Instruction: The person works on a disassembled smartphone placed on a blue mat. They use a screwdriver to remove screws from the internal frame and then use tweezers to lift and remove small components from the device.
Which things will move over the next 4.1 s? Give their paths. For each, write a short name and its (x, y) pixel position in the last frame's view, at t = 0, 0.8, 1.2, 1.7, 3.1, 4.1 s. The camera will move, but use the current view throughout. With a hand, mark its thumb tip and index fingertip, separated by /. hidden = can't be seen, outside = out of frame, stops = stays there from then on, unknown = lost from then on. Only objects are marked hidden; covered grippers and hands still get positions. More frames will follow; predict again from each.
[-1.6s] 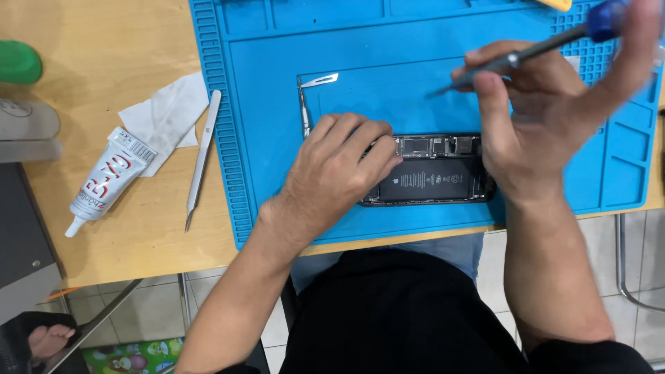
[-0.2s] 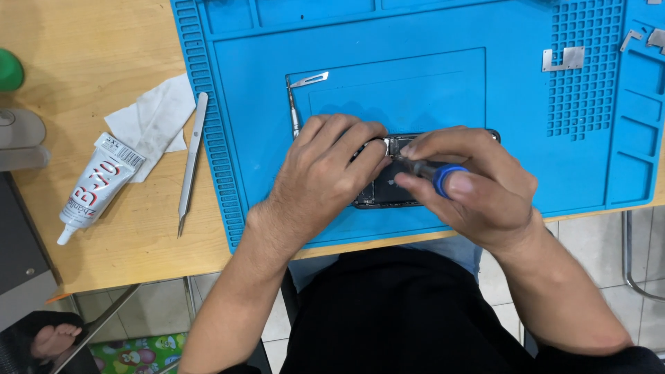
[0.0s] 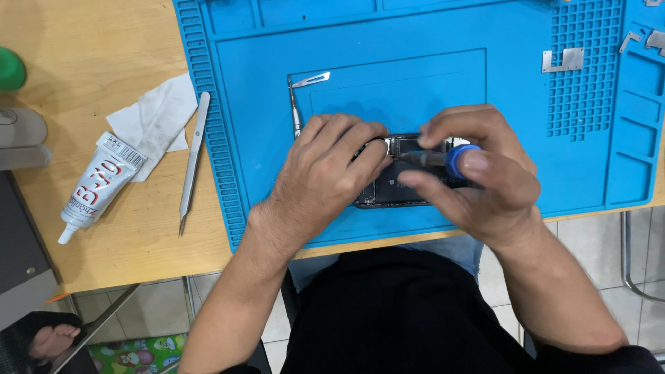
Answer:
blue-capped screwdriver: (439, 159) (446, 148) (446, 141) (449, 138) (445, 158) (444, 152)
right hand: (408, 175)/(466, 162) (425, 162)/(483, 144) (431, 150)/(480, 132) (433, 150)/(491, 135) (433, 164)/(488, 163) (424, 166)/(488, 155)

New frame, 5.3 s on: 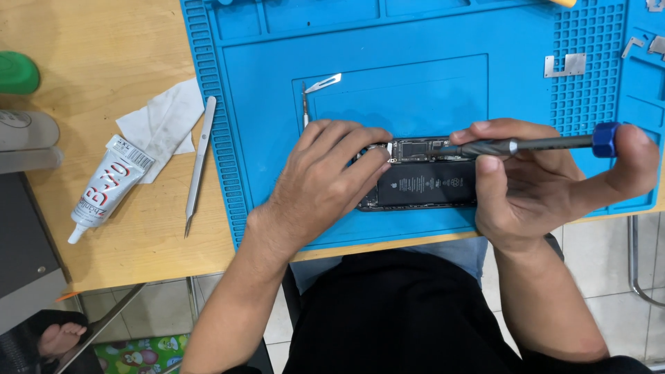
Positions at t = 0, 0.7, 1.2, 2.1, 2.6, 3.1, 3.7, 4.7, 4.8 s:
blue-capped screwdriver: (514, 146) (503, 138) (491, 129) (534, 172) (555, 204) (566, 204) (396, 48) (371, 54) (371, 54)
left hand: (384, 155)/(380, 157) (382, 162)/(391, 156) (363, 167)/(387, 155) (470, 274)/(458, 257) (475, 304)/(474, 295) (465, 313)/(443, 257) (308, 146)/(294, 113) (376, 181)/(389, 164) (378, 181)/(390, 161)
right hand: (486, 150)/(611, 143) (475, 146)/(588, 120) (469, 135)/(573, 97) (552, 187)/(621, 124) (571, 227)/(650, 165) (575, 222)/outside (392, 86)/outside (572, 153)/(576, 127) unknown

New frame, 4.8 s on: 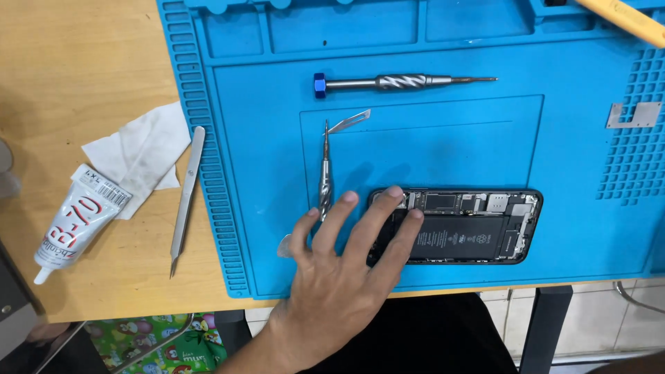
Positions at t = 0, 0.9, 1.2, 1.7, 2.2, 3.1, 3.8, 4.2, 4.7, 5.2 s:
blue-capped screwdriver: (403, 82) (403, 82) (403, 82) (403, 82) (403, 82) (403, 82) (403, 82) (403, 82) (390, 73) (629, 93)
black-capped screwdriver: hidden hidden (544, 261) (510, 250) (500, 262) (509, 258) (636, 242) (427, 141) (456, 143) (456, 143)
left hand: (398, 236)/(415, 215) (402, 227)/(412, 216) (404, 235)/(407, 211) (392, 235)/(400, 199) (406, 225)/(403, 208) (404, 223)/(409, 214) (388, 228)/(409, 221) (384, 240)/(402, 228) stops

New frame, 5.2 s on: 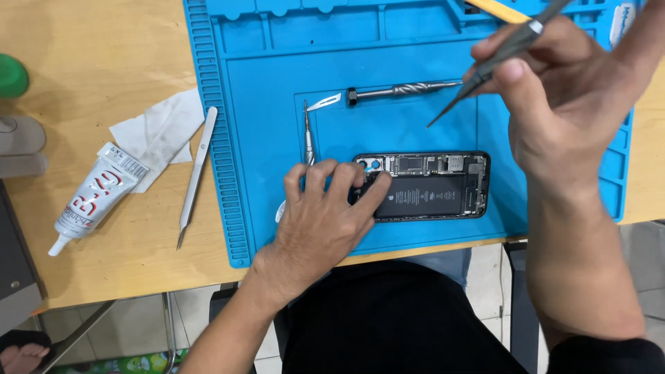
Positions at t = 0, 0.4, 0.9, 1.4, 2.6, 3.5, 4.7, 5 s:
blue-capped screwdriver: (509, 49) (479, 176) (463, 175) (441, 171) (437, 180) (439, 176) (242, 126) (258, 132)
left hand: (365, 200)/(380, 179) (371, 185)/(381, 175) (371, 181)/(382, 174) (371, 180)/(384, 174) (369, 180)/(383, 175) (373, 184)/(383, 175) (255, 153)/(235, 178) (208, 203)/(182, 196)
right hand: (490, 67)/(538, 35) (448, 182)/(506, 178) (433, 176)/(512, 178) (432, 181)/(496, 175) (421, 184)/(480, 188) (420, 184)/(479, 193) (392, 125)/(387, 91) (397, 222)/(390, 205)

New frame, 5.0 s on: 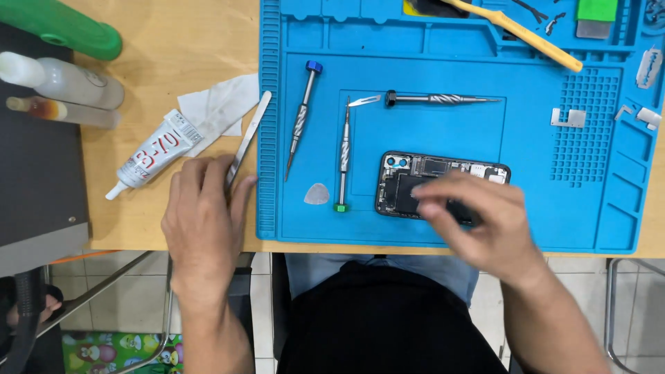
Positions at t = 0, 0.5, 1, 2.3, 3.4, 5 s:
metal tweezers: (243, 148) (449, 237) (514, 166) (501, 211) (492, 141) hidden
left hand: (250, 171)/(231, 162) (384, 254)/(374, 242) (349, 197)/(344, 190) (364, 202)/(360, 192) (359, 196)/(354, 184) (232, 189)/(232, 185)
right hand: (420, 207)/(415, 192) (398, 259)/(377, 232) (461, 170)/(469, 162) (466, 211)/(473, 200) (436, 155)/(444, 145) unknown

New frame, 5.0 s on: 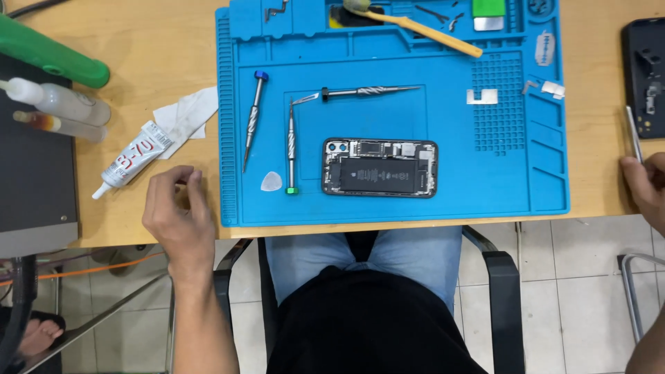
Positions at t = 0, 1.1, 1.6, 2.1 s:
left hand: (189, 172)/(187, 168) (191, 167)/(172, 157) (193, 168)/(177, 154) (194, 169)/(183, 158)

